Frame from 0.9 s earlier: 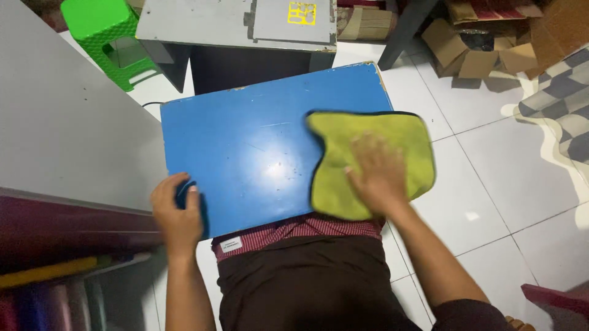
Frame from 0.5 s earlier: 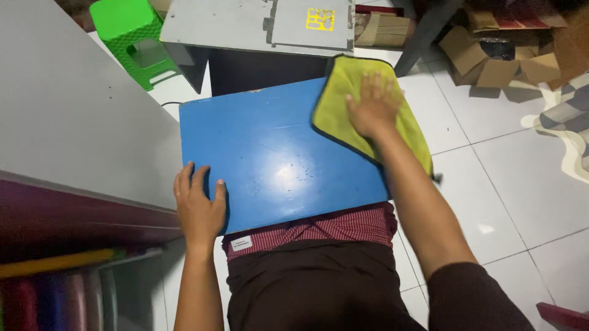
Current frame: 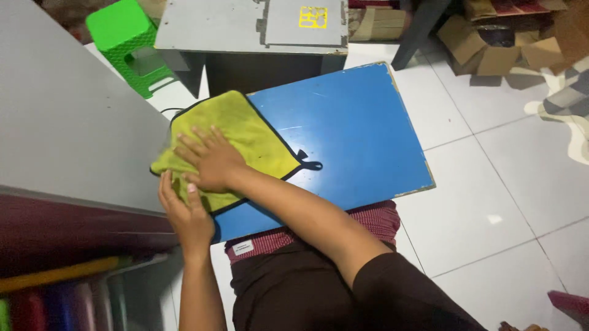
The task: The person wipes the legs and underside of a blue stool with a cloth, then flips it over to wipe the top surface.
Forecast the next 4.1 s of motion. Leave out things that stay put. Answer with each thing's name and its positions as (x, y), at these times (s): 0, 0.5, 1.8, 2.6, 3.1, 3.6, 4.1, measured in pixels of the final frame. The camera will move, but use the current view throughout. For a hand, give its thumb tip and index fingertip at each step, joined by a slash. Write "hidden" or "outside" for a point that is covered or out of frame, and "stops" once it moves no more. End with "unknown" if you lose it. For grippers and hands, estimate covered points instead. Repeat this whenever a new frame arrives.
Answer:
yellow-green cloth with black trim: (228, 149) (350, 110) (227, 139) (380, 145) (249, 190) (348, 154) (350, 104)
left hand: (192, 185)/(170, 170) (192, 184)/(189, 172) (142, 200)/(155, 181) (185, 186)/(195, 174) (162, 191)/(180, 171) (216, 192)/(208, 178) (217, 189)/(207, 175)
right hand: (185, 176)/(178, 143) (314, 114)/(327, 83) (172, 147)/(168, 117) (353, 151)/(372, 119) (213, 226)/(203, 189) (315, 170)/(330, 127) (314, 92)/(325, 67)

